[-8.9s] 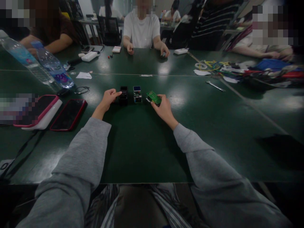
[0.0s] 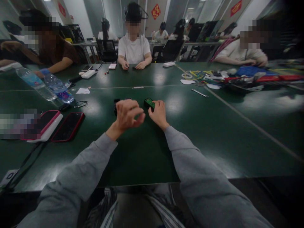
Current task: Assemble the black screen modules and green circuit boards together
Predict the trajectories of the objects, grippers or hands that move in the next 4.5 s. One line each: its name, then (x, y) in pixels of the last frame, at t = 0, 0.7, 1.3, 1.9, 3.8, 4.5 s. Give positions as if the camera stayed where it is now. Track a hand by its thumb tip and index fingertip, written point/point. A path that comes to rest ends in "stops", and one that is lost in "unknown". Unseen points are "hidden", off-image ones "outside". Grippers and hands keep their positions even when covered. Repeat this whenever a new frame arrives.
green circuit board with small screen: hidden (128, 105) (132, 112) (133, 113) (225, 143) (225, 143)
black module housing: (116, 106) (116, 106) (116, 106) (116, 106) (126, 114) (127, 118)
left hand: (130, 107)/(130, 104) (114, 104)/(113, 100) (115, 104)/(114, 98) (115, 105)/(116, 101) (118, 109)/(119, 107) (119, 106)/(121, 108)
right hand: (150, 109)/(152, 103) (127, 119)/(126, 111) (135, 112)/(135, 109) (134, 115)/(133, 108) unknown

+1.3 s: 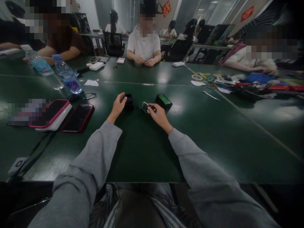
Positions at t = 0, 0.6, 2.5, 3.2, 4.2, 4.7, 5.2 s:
green circuit board with small screen: (145, 108) (147, 109) (256, 147) stops
black module housing: (128, 102) (128, 102) (137, 110) (140, 114) hidden hidden hidden
left hand: (126, 98)/(125, 93) (126, 100)/(127, 96) (129, 104)/(130, 102) (131, 100)/(132, 103) stops

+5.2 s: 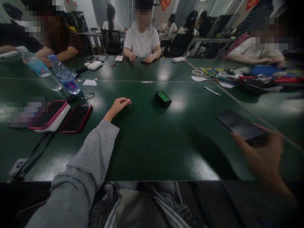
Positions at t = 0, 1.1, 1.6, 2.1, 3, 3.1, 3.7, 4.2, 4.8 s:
green circuit board with small screen: (260, 144) (260, 144) (249, 137) (243, 133) (166, 116) (166, 116) (142, 105) (140, 101) hidden
black module housing: hidden (167, 121) (171, 123) (171, 123) (165, 120) (165, 119) (141, 107) (140, 104) (140, 104)

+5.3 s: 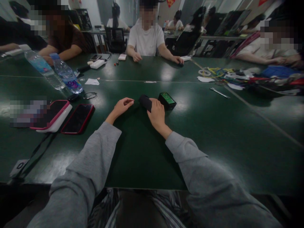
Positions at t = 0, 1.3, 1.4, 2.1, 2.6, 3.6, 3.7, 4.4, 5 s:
black module housing: (145, 103) (142, 103) (141, 103) (139, 101) (129, 90) (129, 96) stops
left hand: (133, 103)/(133, 101) (133, 102)/(133, 100) (134, 101)/(134, 98) (143, 107)/(139, 94) (137, 100)/(128, 85) (133, 104)/(134, 93) (133, 104)/(134, 93) stops
right hand: (150, 109)/(148, 99) (141, 110)/(146, 100) (141, 110)/(145, 100) (145, 113)/(142, 102) (147, 107)/(145, 97) (142, 112)/(138, 100) (142, 112)/(139, 100) (145, 108)/(141, 100) (165, 103)/(175, 97)

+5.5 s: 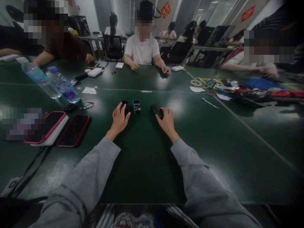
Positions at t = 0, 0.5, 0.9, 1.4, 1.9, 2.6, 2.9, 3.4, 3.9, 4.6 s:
black module housing: (157, 111) (156, 107) (149, 106) (150, 106) (148, 106) (164, 107) stops
left hand: (130, 114)/(126, 104) (127, 111)/(123, 104) (127, 111)/(123, 105) (128, 111)/(124, 105) (128, 111)/(124, 105) (127, 112)/(124, 105) (136, 121)/(140, 113) (136, 120)/(139, 111) (125, 113)/(130, 109) (125, 114)/(130, 112)
right hand: (158, 115)/(161, 108) (157, 112)/(159, 103) (150, 113)/(148, 105) (148, 111)/(151, 104) (148, 112)/(150, 104) (162, 111)/(169, 102) (144, 118)/(145, 110) (147, 117)/(149, 109) (152, 115)/(157, 105) (151, 116)/(155, 106)

